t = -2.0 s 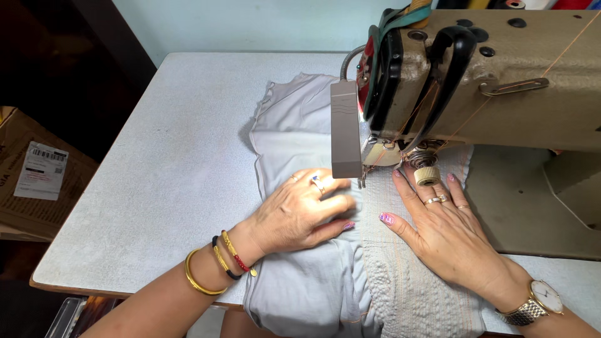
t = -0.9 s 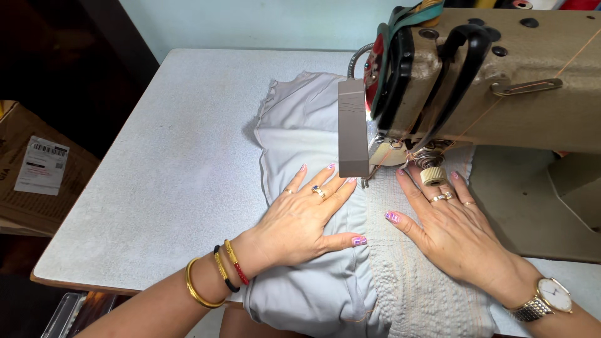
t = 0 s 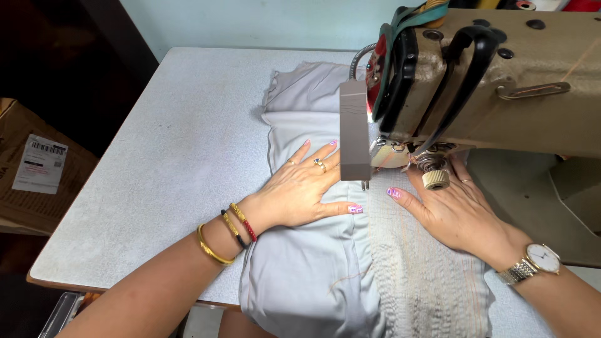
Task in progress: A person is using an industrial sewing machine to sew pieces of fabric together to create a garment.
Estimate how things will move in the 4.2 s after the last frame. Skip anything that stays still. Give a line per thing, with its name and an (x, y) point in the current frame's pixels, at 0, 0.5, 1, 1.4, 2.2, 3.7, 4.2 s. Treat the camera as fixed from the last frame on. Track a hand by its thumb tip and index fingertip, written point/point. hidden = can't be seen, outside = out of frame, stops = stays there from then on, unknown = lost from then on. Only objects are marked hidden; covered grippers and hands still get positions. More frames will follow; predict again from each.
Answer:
light gray garment with shirred waistband: (355, 197) (355, 197) (356, 195) (357, 197) (357, 186) (334, 145) (333, 141)
left hand: (355, 210)/(359, 161) (354, 188)/(364, 144) (354, 176)/(360, 141) (358, 241)/(353, 181) (355, 215)/(360, 162) (361, 197)/(368, 174) (351, 213)/(355, 175)
right hand: (395, 195)/(408, 179) (395, 177)/(401, 163) (396, 179)/(403, 186) (386, 232)/(395, 184) (389, 205)/(396, 174) (383, 170)/(392, 173) (382, 190)/(385, 162)

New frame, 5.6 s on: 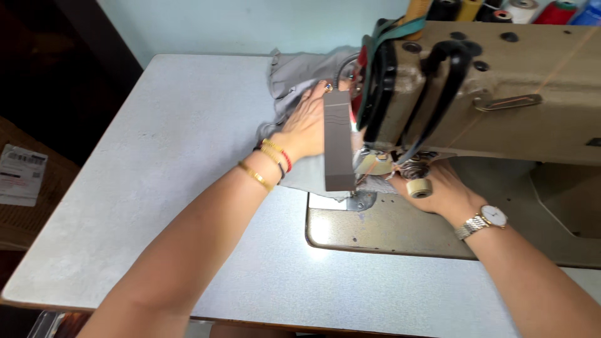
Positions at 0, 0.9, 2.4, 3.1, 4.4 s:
light gray garment with shirred waistband: (319, 127) (309, 112) (359, 277) (361, 275) (357, 249)
left hand: (348, 126)/(351, 99) (333, 128)/(334, 112) (355, 257)/(344, 209) (361, 256)/(342, 202) (353, 210)/(346, 151)
right hand: (388, 168)/(399, 175) (388, 174)/(409, 198) (363, 254)/(371, 204) (366, 246)/(372, 198) (373, 197)/(375, 178)

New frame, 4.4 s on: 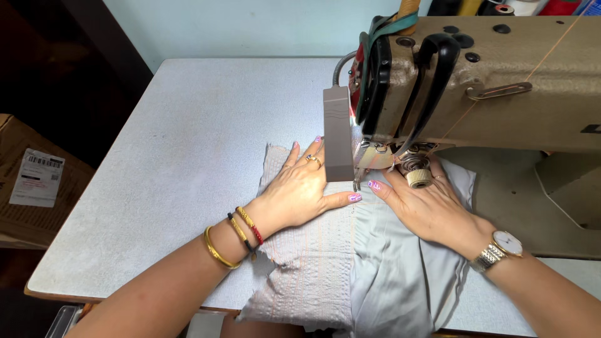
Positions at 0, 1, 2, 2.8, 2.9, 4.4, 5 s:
light gray garment with shirred waistband: (362, 239) (361, 245) (357, 230) (363, 236) (362, 238) (362, 226) (362, 233)
left hand: (356, 200)/(349, 144) (358, 229)/(344, 183) (359, 192)/(355, 156) (363, 227)/(351, 181) (363, 228)/(350, 183) (363, 203)/(356, 155) (361, 224)/(353, 173)
right hand: (376, 188)/(378, 170) (385, 217)/(380, 180) (377, 174)/(389, 173) (380, 226)/(381, 182) (381, 226)/(382, 182) (374, 177)/(388, 170) (378, 220)/(371, 181)

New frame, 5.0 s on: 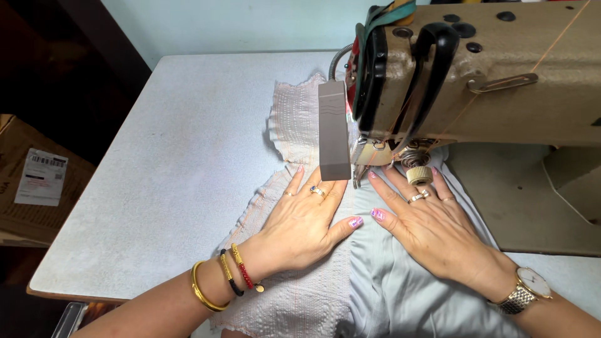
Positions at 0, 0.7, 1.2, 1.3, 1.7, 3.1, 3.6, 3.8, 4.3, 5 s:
light gray garment with shirred waistband: (362, 230) (360, 218) (363, 211) (364, 213) (357, 208) (365, 196) (362, 194) (363, 196) (364, 189) (365, 174)
left hand: (360, 221)/(352, 170) (359, 200)/(358, 153) (367, 190)/(355, 143) (369, 196)/(355, 140) (357, 220)/(351, 168) (356, 187)/(358, 145) (363, 209)/(354, 153) (351, 226)/(350, 175) (350, 216)/(356, 169) (347, 193)/(356, 153)
right hand: (379, 217)/(371, 178) (381, 191)/(372, 162) (370, 168)/(387, 169) (364, 159)/(383, 164) (369, 226)/(368, 182) (383, 179)/(384, 178) (379, 189)/(388, 186) (379, 216)/(370, 177) (379, 205)/(369, 170) (383, 183)/(384, 177)

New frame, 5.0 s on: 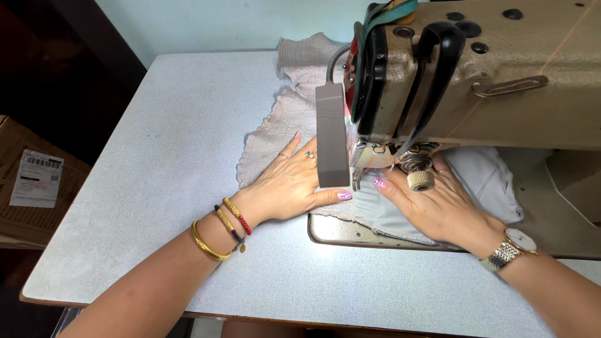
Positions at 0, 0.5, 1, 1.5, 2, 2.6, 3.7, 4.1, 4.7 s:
light gray garment with shirred waistband: (364, 177) (361, 161) (351, 143) (346, 136) (243, 184) (339, 265) (355, 267) (356, 258) (356, 245)
left hand: (346, 196)/(356, 155) (349, 181)/(353, 147) (344, 162)/(347, 133) (315, 138)/(313, 116) (311, 220)/(258, 212) (337, 247)/(334, 204) (359, 255)/(342, 186) (355, 240)/(349, 171) (342, 210)/(347, 160)
right hand: (383, 186)/(384, 178) (372, 165)/(394, 185) (374, 150)/(390, 162) (380, 157)/(394, 160) (357, 209)/(401, 211) (404, 224)/(417, 197) (377, 259)/(374, 205) (380, 243)/(377, 191) (382, 219)/(377, 174)

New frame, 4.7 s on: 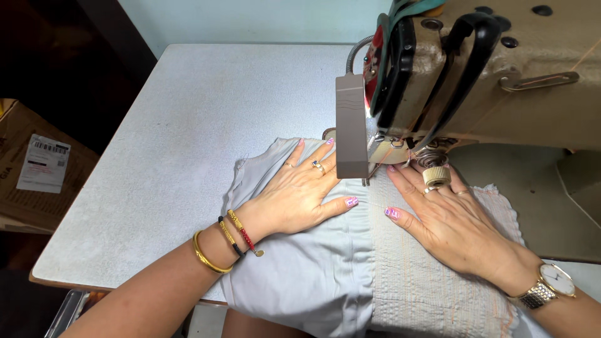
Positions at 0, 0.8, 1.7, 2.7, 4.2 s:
light gray garment with shirred waistband: (366, 239) (367, 226) (368, 217) (367, 212) (368, 210)
left hand: (353, 204)/(360, 154) (351, 182)/(358, 138) (374, 234)/(359, 180) (359, 192)/(370, 161) (350, 215)/(358, 183)
right hand: (393, 214)/(389, 169) (393, 190)/(389, 161) (396, 222)/(405, 171) (403, 187)/(404, 150) (394, 209)/(398, 166)

